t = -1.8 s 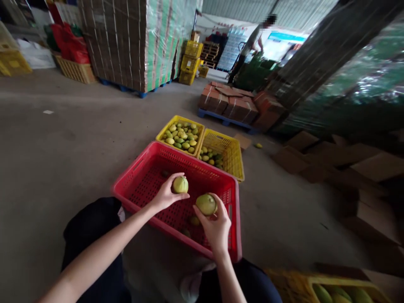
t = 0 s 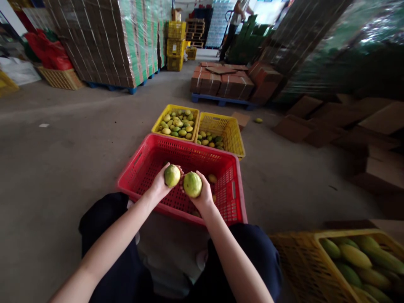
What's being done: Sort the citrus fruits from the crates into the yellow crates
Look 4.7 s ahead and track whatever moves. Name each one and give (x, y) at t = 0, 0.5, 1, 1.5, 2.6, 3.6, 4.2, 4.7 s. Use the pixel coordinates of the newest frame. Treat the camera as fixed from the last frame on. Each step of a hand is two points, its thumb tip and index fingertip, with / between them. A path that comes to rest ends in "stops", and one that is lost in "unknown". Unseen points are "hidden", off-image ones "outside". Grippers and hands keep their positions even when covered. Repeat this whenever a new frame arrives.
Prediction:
small yellow-green lemon: (172, 175) (170, 175) (171, 180) (172, 184) (196, 188) (193, 181) (194, 180) (200, 173)
large pale green lemon: (193, 184) (196, 182) hidden hidden (174, 187) (170, 176) (169, 174) (174, 169)
left hand: (169, 164)/(176, 166) (167, 165)/(171, 165) (168, 171)/(175, 166) (171, 172)/(174, 174) (176, 169)/(181, 173) (166, 166)/(171, 165) (164, 164)/(171, 163) (167, 164)/(177, 162)

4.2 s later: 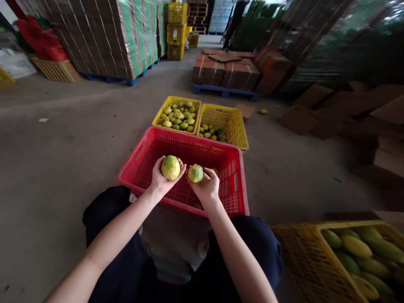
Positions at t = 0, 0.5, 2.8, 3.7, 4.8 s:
small yellow-green lemon: (196, 173) (202, 166) hidden (178, 161) (180, 167)
large pale green lemon: (170, 167) (176, 162) (190, 173) (205, 169) (204, 179)
left hand: (166, 157)/(173, 156) (168, 157)/(179, 155) (185, 165)/(186, 161) (183, 175)/(182, 151) (192, 180)/(186, 161)
right hand: (203, 168)/(199, 163) (207, 164)/(199, 160) (188, 168)/(189, 163) (209, 160)/(201, 163) (218, 162)/(202, 170)

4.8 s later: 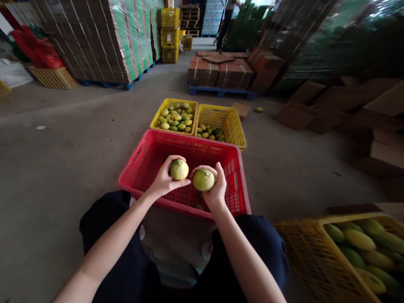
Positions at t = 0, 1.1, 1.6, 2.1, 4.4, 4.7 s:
small yellow-green lemon: (179, 169) (175, 174) (192, 232) (182, 122) hidden hidden
large pale green lemon: (203, 179) (204, 178) (231, 178) (248, 185) hidden hidden
bumpy yellow-green lemon: hidden hidden (205, 196) (205, 196) (205, 196) (196, 194)
left hand: (190, 181)/(184, 162) (173, 160)/(180, 156) (199, 225)/(199, 231) (163, 117)/(166, 122) (138, 192)/(141, 187) (138, 192)/(139, 188)
right hand: (216, 162)/(200, 171) (209, 165)/(202, 161) (238, 172)/(233, 167) (256, 181)/(250, 172) (208, 199)/(205, 196) (201, 196)/(198, 194)

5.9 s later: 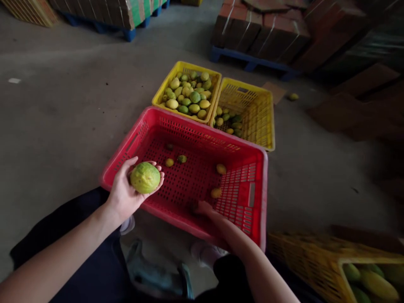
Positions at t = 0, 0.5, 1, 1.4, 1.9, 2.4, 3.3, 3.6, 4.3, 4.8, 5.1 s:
bumpy yellow-green lemon: (145, 178) (171, 161) (178, 147) (188, 152) (191, 153) (192, 151) (191, 153) (193, 150) (194, 146) (192, 144) (184, 152)
green lemon: hidden hidden (272, 230) (260, 211) (256, 211) (263, 216) (261, 223) (255, 218) (272, 215) (256, 207) (238, 210)
left hand: (140, 160)/(149, 161) (162, 159)/(174, 163) (182, 182)/(190, 153) (212, 218)/(203, 161) (213, 215)/(210, 163) (216, 210)/(211, 157) (204, 197)/(209, 172) (201, 172)/(207, 171) (208, 207)/(209, 156) (197, 171)/(205, 150) (189, 155)/(203, 167)

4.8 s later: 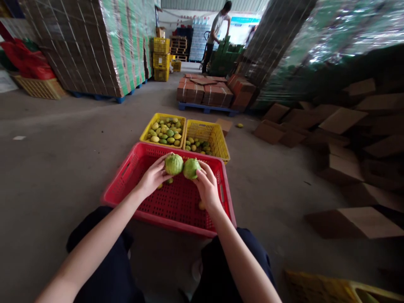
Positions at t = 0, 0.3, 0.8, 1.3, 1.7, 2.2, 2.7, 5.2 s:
bumpy yellow-green lemon: (174, 164) (169, 172) (171, 179) (174, 176) (188, 170) (190, 167) (188, 180) hidden
green lemon: (191, 168) (189, 176) (165, 182) (164, 164) (169, 168) (169, 166) (164, 174) hidden
left hand: (167, 161)/(172, 154) (166, 160)/(174, 165) (163, 172)/(166, 173) (167, 164)/(163, 158) (175, 175)/(172, 160) (172, 171)/(170, 157) (163, 164)/(169, 166) (141, 203)/(143, 194)
right hand: (196, 169)/(194, 161) (193, 164)/(185, 170) (168, 177)/(170, 171) (165, 181)/(175, 167) (179, 174)/(191, 160) (183, 172)/(193, 163) (195, 163)/(184, 169) unknown

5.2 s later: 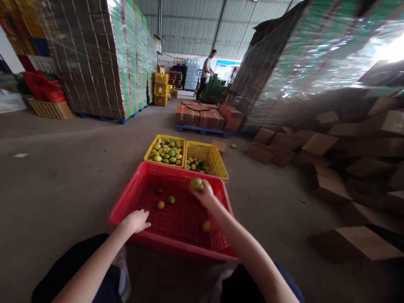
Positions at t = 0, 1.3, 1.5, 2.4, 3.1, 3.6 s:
round yellow lemon: (160, 205) (160, 205) (162, 205) (165, 219) (146, 206) (156, 201)
oval deep-yellow lemon: (206, 226) (206, 226) (206, 226) (206, 226) (193, 210) (184, 199)
left hand: (148, 224)/(148, 215) (165, 212)/(162, 204) (164, 212)/(162, 205) (163, 209)/(168, 209) (139, 202)/(148, 200) (152, 195)/(159, 197)

